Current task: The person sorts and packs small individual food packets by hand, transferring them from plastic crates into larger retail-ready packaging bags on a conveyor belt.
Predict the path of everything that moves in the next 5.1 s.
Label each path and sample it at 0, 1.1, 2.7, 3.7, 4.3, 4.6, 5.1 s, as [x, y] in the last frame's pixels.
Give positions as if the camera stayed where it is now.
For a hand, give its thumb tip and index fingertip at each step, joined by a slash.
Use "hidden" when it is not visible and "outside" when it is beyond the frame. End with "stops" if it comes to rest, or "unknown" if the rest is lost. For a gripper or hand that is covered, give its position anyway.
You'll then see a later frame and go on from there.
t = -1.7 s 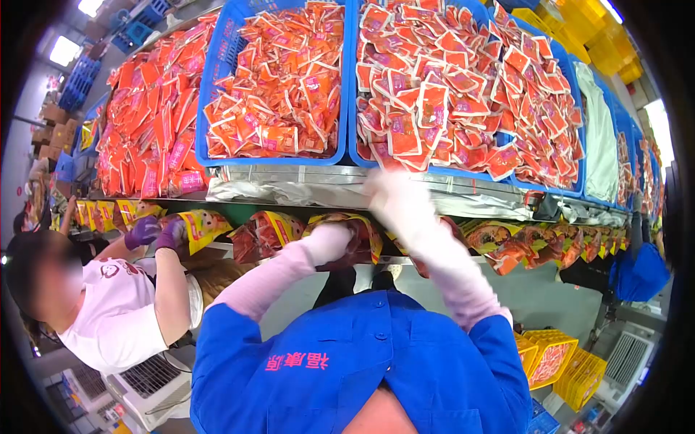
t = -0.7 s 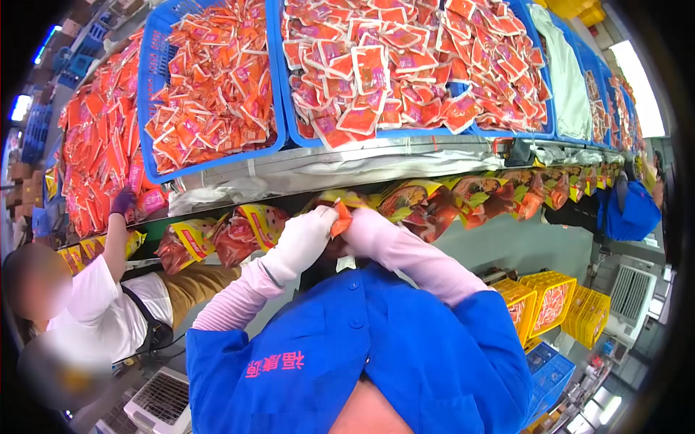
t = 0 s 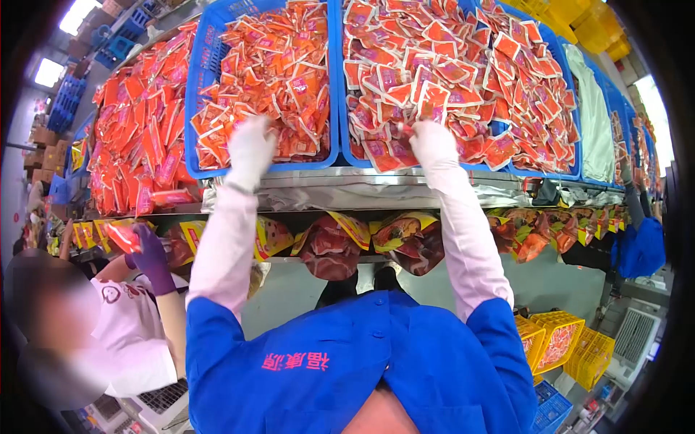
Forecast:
yellow and red retail bag: [409, 241] [355, 231] [261, 242] hidden hidden hidden hidden
yellow and red retail bag: hidden [425, 235] [327, 232] [265, 239] [265, 239] hidden hidden
yellow and red retail bag: hidden hidden [396, 236] [340, 233] [311, 233] [289, 238] hidden
yellow and red retail bag: hidden hidden hidden [360, 244] [360, 244] [360, 244] [334, 234]
left hand: [275, 135]/[273, 127] [351, 242]/[347, 235] [334, 244]/[334, 243] [296, 252]/[306, 241] [319, 241]/[316, 237] [300, 122]/[288, 123] [287, 239]/[283, 236]
right hand: [414, 132]/[417, 132] [377, 265]/[378, 262] [351, 268]/[354, 266] [337, 257]/[337, 253] [350, 203]/[352, 187] [386, 167]/[382, 158] [324, 258]/[325, 256]

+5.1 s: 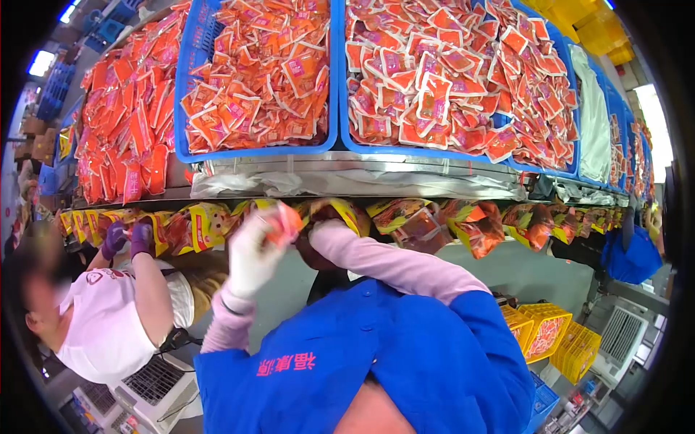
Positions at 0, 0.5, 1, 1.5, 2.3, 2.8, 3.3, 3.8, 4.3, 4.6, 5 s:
small orange sachet: hidden hidden hidden hidden [315, 90] [312, 228] hidden hidden hidden hidden hidden
yellow and red retail bag: [331, 222] [300, 222] [245, 228] [245, 228] hidden hidden hidden hidden hidden hidden hidden
yellow and red retail bag: [413, 225] [413, 225] [413, 225] [317, 226] [274, 228] [224, 229] [224, 229] hidden hidden hidden hidden
yellow and red retail bag: hidden hidden hidden [391, 217] [391, 217] [307, 219] [291, 225] [259, 226] hidden hidden hidden
yellow and red retail bag: hidden hidden hidden hidden hidden [388, 228] [388, 228] [338, 231] [300, 226] stops
yellow and red retail bag: hidden hidden hidden hidden hidden hidden hidden [384, 221] [384, 221] [384, 221] [357, 229]
left hand: [284, 228]/[280, 225] [313, 236]/[312, 229] [298, 123]/[294, 120] [314, 250]/[318, 240] [310, 91]/[309, 88] [298, 238]/[299, 228] [282, 230]/[280, 226] [339, 264]/[335, 240] [299, 136]/[296, 129] [300, 88]/[304, 83] [348, 255]/[354, 243]
right hand: [320, 246]/[321, 244] [335, 180]/[343, 177] [363, 189]/[367, 186] [346, 251]/[349, 247] [362, 201]/[352, 191] [332, 242]/[332, 233] [409, 106]/[427, 100] [340, 243]/[338, 236] [375, 150]/[374, 140] [393, 135]/[396, 127] [381, 144]/[375, 133]

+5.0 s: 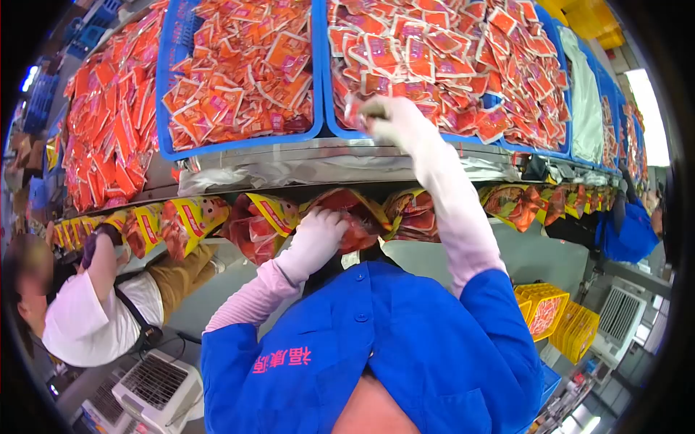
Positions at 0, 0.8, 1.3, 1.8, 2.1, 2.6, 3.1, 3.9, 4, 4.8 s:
yellow and red retail bag: [347, 217] [271, 215] [271, 215] [271, 215] hidden hidden hidden hidden hidden hidden
yellow and red retail bag: hidden [370, 217] [342, 209] [305, 203] [299, 209] [278, 218] hidden hidden hidden hidden
yellow and red retail bag: hidden hidden hidden hidden [337, 206] [337, 206] [337, 206] [313, 218] [308, 223] [308, 223]
yellow and red retail bag: hidden hidden hidden hidden hidden hidden hidden hidden [376, 212] [323, 206]
left hand: [340, 244]/[346, 231] [256, 118]/[249, 115] [321, 234]/[330, 229] [313, 219]/[310, 209] [303, 228]/[299, 220] [269, 233]/[260, 225] [272, 107]/[269, 105] [313, 215]/[309, 216] [299, 207]/[298, 204] [306, 234]/[317, 225]
right hand: [368, 128]/[362, 118] [416, 110]/[419, 110] [342, 239]/[346, 239] [331, 247]/[332, 244] [313, 232]/[313, 226] [340, 75]/[351, 64] [360, 205]/[354, 202] [337, 177]/[338, 171] [356, 83]/[362, 67] [311, 216]/[315, 216]

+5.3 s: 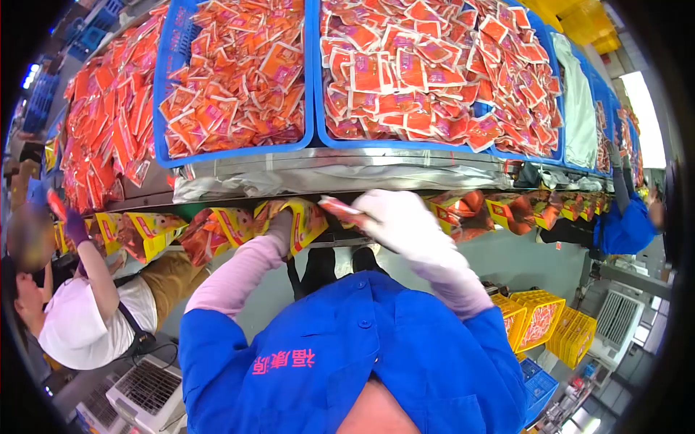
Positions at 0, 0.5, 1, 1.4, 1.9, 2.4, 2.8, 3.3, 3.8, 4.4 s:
yellow and red retail bag: [293, 221] [237, 221] [237, 221] hidden hidden hidden hidden hidden hidden hidden
yellow and red retail bag: hidden [343, 212] [324, 212] [262, 229] [262, 229] [262, 229] hidden hidden hidden hidden
yellow and red retail bag: hidden hidden hidden [384, 221] [384, 221] [329, 216] [250, 225] [250, 225] [250, 225] hidden
yellow and red retail bag: hidden hidden hidden hidden hidden hidden [374, 224] [332, 218] [308, 218] [271, 227]
left hand: [313, 223]/[314, 213] [289, 102]/[283, 97] [320, 241]/[320, 233] [297, 201]/[298, 198] [285, 129]/[292, 119] [320, 237]/[321, 235] [297, 161]/[296, 157] [273, 115]/[276, 110] [306, 236]/[301, 233] [289, 121]/[291, 112]
right hand: [357, 221]/[359, 214] [340, 226]/[344, 225] [344, 244]/[345, 242] [395, 107]/[398, 99] [367, 217]/[364, 214] [342, 261]/[352, 251] [414, 109]/[417, 114] [330, 242]/[337, 241] [337, 245]/[339, 246] [372, 143]/[365, 138]

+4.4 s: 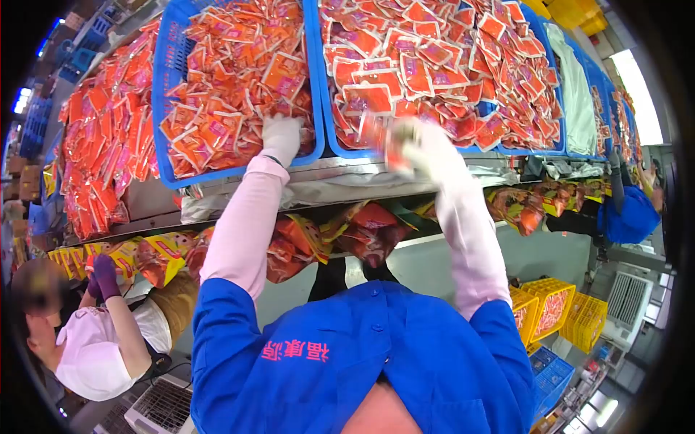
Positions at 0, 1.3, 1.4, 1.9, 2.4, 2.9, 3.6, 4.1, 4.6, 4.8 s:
red sachet with white border: hidden [384, 98] [391, 167] hidden hidden hidden hidden hidden hidden hidden
small orange sachet: hidden hidden hidden hidden hidden hidden hidden hidden [268, 244] [354, 248]
red sachet with white border: hidden hidden hidden hidden hidden hidden hidden hidden [365, 126] [380, 173]
yellow and red retail bag: hidden [392, 227] [392, 227] [353, 228] [336, 232] [300, 237] hidden hidden hidden hidden
yellow and red retail bag: hidden hidden hidden hidden hidden [380, 224] [344, 236] [330, 231] [290, 264] [290, 264]
left hand: [297, 133]/[298, 123] [299, 133]/[292, 123] [301, 133]/[295, 123] [354, 251]/[365, 244] [322, 253]/[324, 239] [272, 129]/[271, 128] [262, 202]/[272, 189] [325, 252]/[317, 246] [260, 255]/[268, 246] [334, 254]/[344, 240]
right hand: [389, 153]/[381, 148] [387, 118]/[381, 115] [397, 172]/[394, 172] [354, 258]/[359, 251] [365, 129]/[363, 113] [394, 248]/[381, 240] [374, 246]/[375, 245] [351, 256]/[350, 254] [369, 123]/[371, 115] [383, 174]/[376, 167]

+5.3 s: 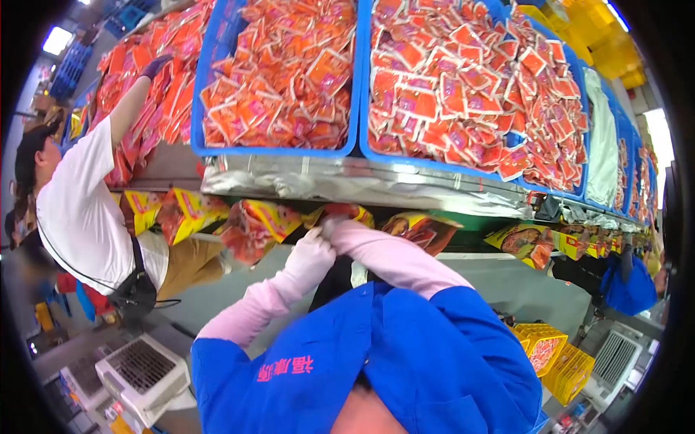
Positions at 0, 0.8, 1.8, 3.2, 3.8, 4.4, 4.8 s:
red sachet with white border: hidden hidden hidden [394, 128] [385, 120] [455, 214] hidden
small orange sachet: hidden hidden hidden [323, 131] [316, 127] [447, 254] hidden
yellow and red retail bag: [339, 220] [287, 226] hidden hidden hidden hidden hidden
yellow and red retail bag: [421, 232] [421, 232] [301, 229] hidden hidden hidden hidden
yellow and red retail bag: hidden hidden hidden [404, 227] [331, 237] stops
left hand: [325, 257]/[324, 254] [308, 129]/[318, 122] [284, 234]/[280, 228] [372, 254]/[378, 248] [311, 133]/[308, 115] [432, 257]/[437, 249] [396, 251]/[392, 252]
right hand: [335, 244]/[336, 241] [398, 138]/[397, 123] [308, 250]/[304, 237] [383, 246]/[383, 245] [379, 138]/[381, 124] [475, 218]/[464, 211] [380, 236]/[381, 237]

